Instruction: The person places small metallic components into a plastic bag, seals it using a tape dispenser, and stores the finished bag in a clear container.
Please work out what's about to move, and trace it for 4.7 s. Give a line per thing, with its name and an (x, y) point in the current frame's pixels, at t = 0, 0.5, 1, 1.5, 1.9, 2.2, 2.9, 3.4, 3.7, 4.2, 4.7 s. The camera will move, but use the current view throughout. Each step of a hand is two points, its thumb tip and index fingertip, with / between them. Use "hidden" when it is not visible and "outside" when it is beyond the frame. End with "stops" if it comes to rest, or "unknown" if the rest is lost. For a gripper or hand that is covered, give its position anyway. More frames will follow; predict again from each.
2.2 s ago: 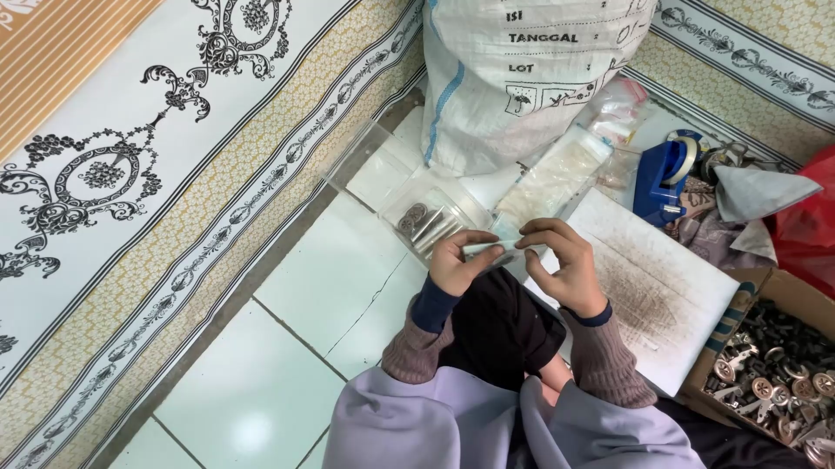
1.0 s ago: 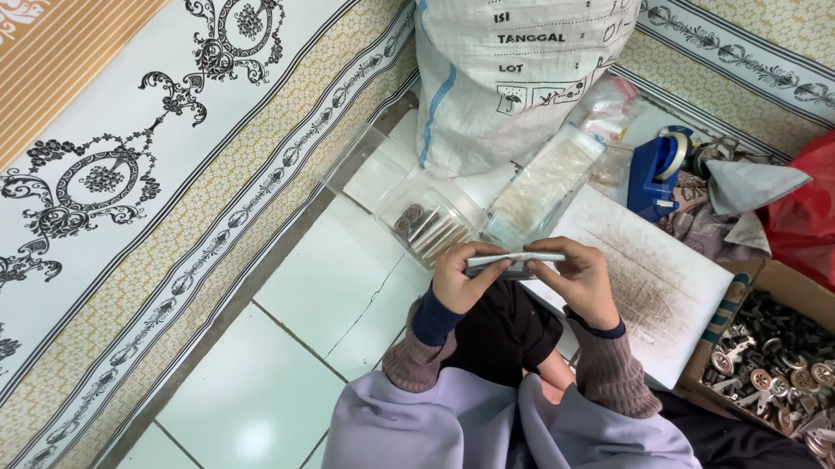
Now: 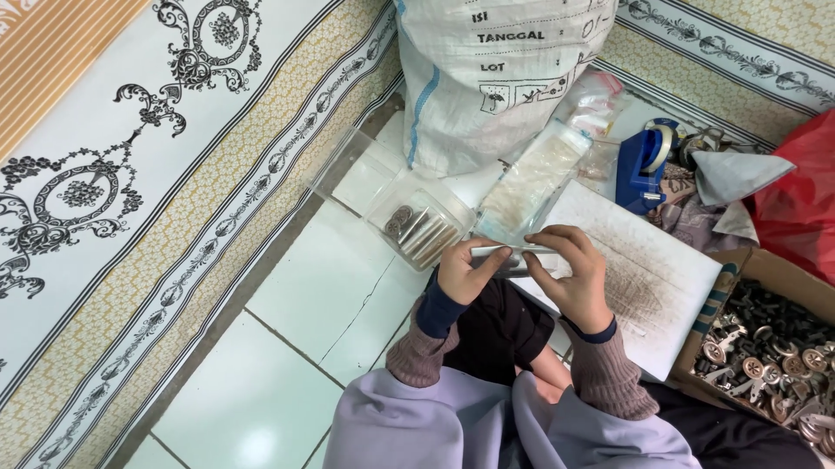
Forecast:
small clear plastic bag of metal parts with white header: (513, 259) (519, 264) (524, 261) (548, 270) (585, 260) (574, 239) (559, 245) stops
left hand: (509, 248)/(510, 250) (523, 255)/(520, 257) (514, 261)/(519, 263) (551, 263)/(547, 258) (583, 250)/(577, 247) (572, 220)/(567, 227) (553, 229)/(549, 237) stops
right hand: (529, 250)/(529, 236) (537, 253)/(534, 253) (575, 236)/(566, 233) (592, 258)/(589, 250) (660, 265)/(661, 261) (610, 281)/(613, 280) (658, 194)/(658, 189) (650, 196)/(650, 198) (658, 183)/(659, 184) (649, 206)/(673, 208) (643, 214)/(664, 216)

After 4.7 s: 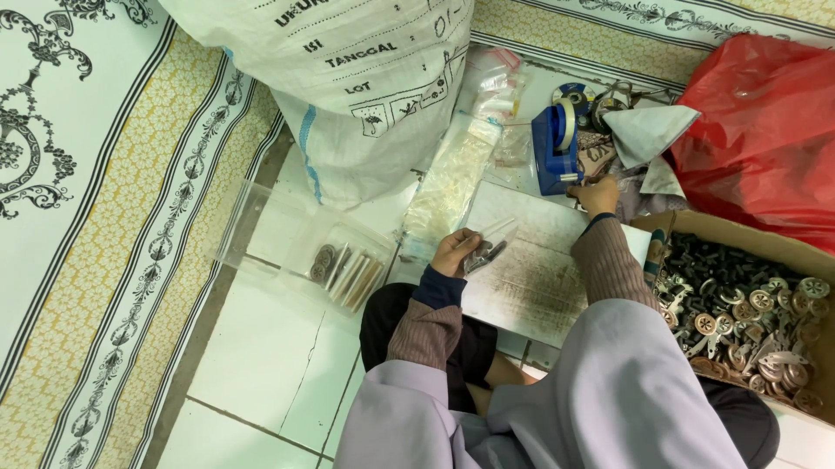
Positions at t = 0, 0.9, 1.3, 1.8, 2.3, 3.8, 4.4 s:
small clear plastic bag of metal parts with white header: (487, 248) (482, 251) (488, 248) (514, 271) (523, 291) (536, 329) (542, 334)
left hand: (481, 237)/(478, 243) (472, 239)/(472, 246) (480, 239)/(481, 235) (514, 270)/(517, 254) (517, 287)/(523, 272) (541, 318)/(544, 307) (563, 357)/(556, 309)
right hand: (571, 186)/(593, 182) (575, 182)/(582, 185) (592, 174)/(596, 168) (537, 283)/(538, 276) (535, 285)/(535, 282) (563, 324)/(577, 322) (573, 324)/(564, 333)

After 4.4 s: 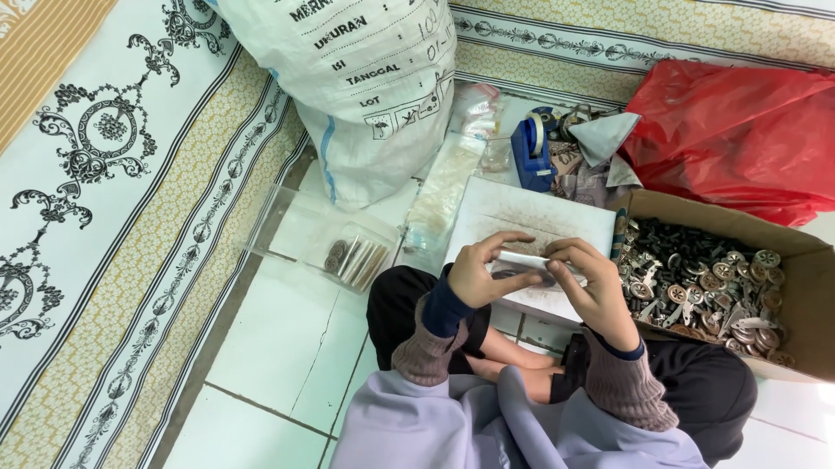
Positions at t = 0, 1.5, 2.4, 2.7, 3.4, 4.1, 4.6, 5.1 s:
small clear plastic bag of metal parts with white header: (524, 268) (516, 261) (375, 263) (346, 252) (366, 255) stops
left hand: (542, 279)/(534, 245) (514, 256)/(516, 253) (362, 276)/(359, 272) (334, 257)/(329, 258) (352, 268)/(352, 269) (359, 264)/(352, 266) stops
right hand: (549, 259)/(543, 269) (524, 257)/(519, 249) (376, 256)/(374, 250) (343, 235)/(339, 232) (368, 258)/(365, 232) (375, 252)/(371, 238) stops

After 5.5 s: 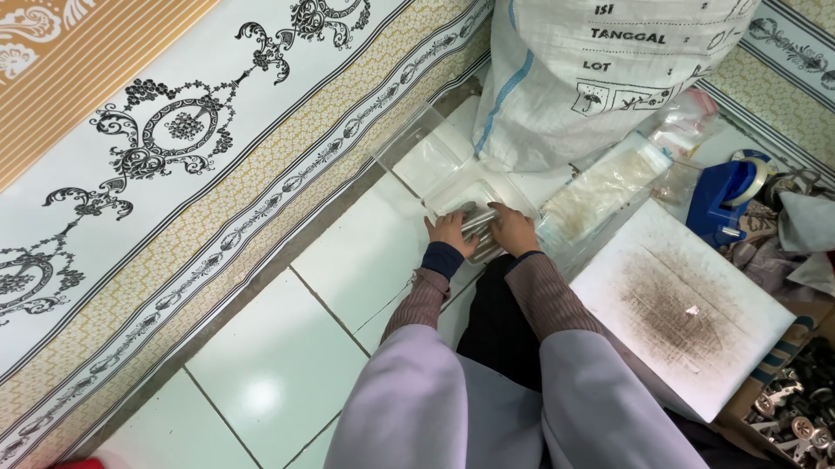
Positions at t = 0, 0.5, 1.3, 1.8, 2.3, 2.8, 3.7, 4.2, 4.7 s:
small clear plastic bag of metal parts with white header: (475, 219) (475, 213) (449, 202) stops
left hand: (475, 236)/(463, 220) (480, 228)/(475, 218) (662, 308)/(670, 289) (760, 391)/(769, 376) (723, 379)/(730, 373) (757, 383)/(755, 380) (655, 306)/(652, 281) (669, 313)/(661, 283) (781, 415)/(802, 396)
right hand: (492, 223)/(490, 203) (500, 217)/(497, 205) (726, 335)/(726, 324) (811, 417)/(814, 411) (736, 400)/(752, 392) (761, 394)/(764, 388) (649, 319)/(666, 303) (664, 325)/(676, 309) (747, 404)/(771, 406)

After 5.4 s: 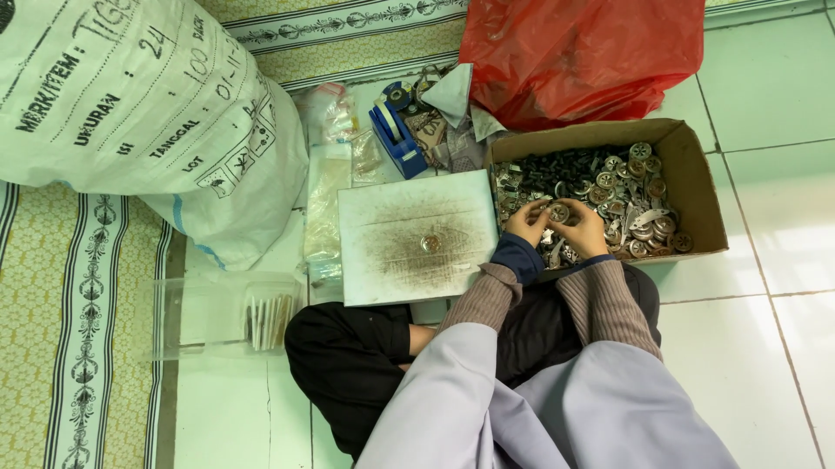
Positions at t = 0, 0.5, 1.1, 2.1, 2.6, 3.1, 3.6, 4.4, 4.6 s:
round metal wheel-shaped piece: (558, 212) (502, 234) (435, 257) (428, 257) stops
round metal wheel-shaped piece: hidden hidden hidden hidden (559, 207) (515, 224) (438, 250) stops
left hand: (547, 208)/(547, 201) (494, 243)/(500, 236) (426, 278)/(431, 267) (553, 230)/(552, 217) (558, 210)/(553, 198) (515, 236)/(508, 218) (434, 260)/(425, 249) (549, 221)/(549, 201) (539, 226)/(540, 211)
right hand: (545, 218)/(556, 200) (509, 239)/(503, 232) (458, 263)/(436, 258) (575, 226)/(580, 214) (559, 205)/(564, 197) (515, 226)/(521, 214) (444, 249)/(445, 238) (577, 216)/(592, 200) (552, 213)/(556, 199)

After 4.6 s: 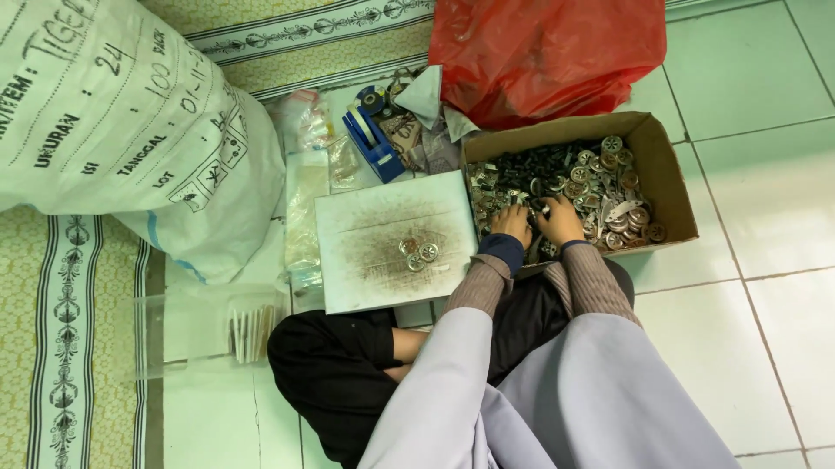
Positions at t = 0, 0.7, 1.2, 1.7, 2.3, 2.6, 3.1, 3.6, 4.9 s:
round metal wheel-shaped piece: hidden hidden (547, 200) (497, 247) (429, 273) stops
left hand: (526, 226)/(526, 211) (524, 222)/(522, 211) (540, 209)/(539, 198) (489, 252)/(488, 249) (423, 295)/(432, 283) (432, 282)/(435, 268) (561, 237)/(559, 223) (547, 239)/(545, 232) (529, 217)/(526, 207)
right hand: (538, 213)/(541, 199) (546, 192)/(547, 188) (551, 198)/(558, 192) (499, 246)/(499, 239) (445, 278)/(436, 276) (466, 268)/(450, 262) (596, 211)/(605, 204) (586, 226)/(590, 226) (546, 212)/(551, 203)

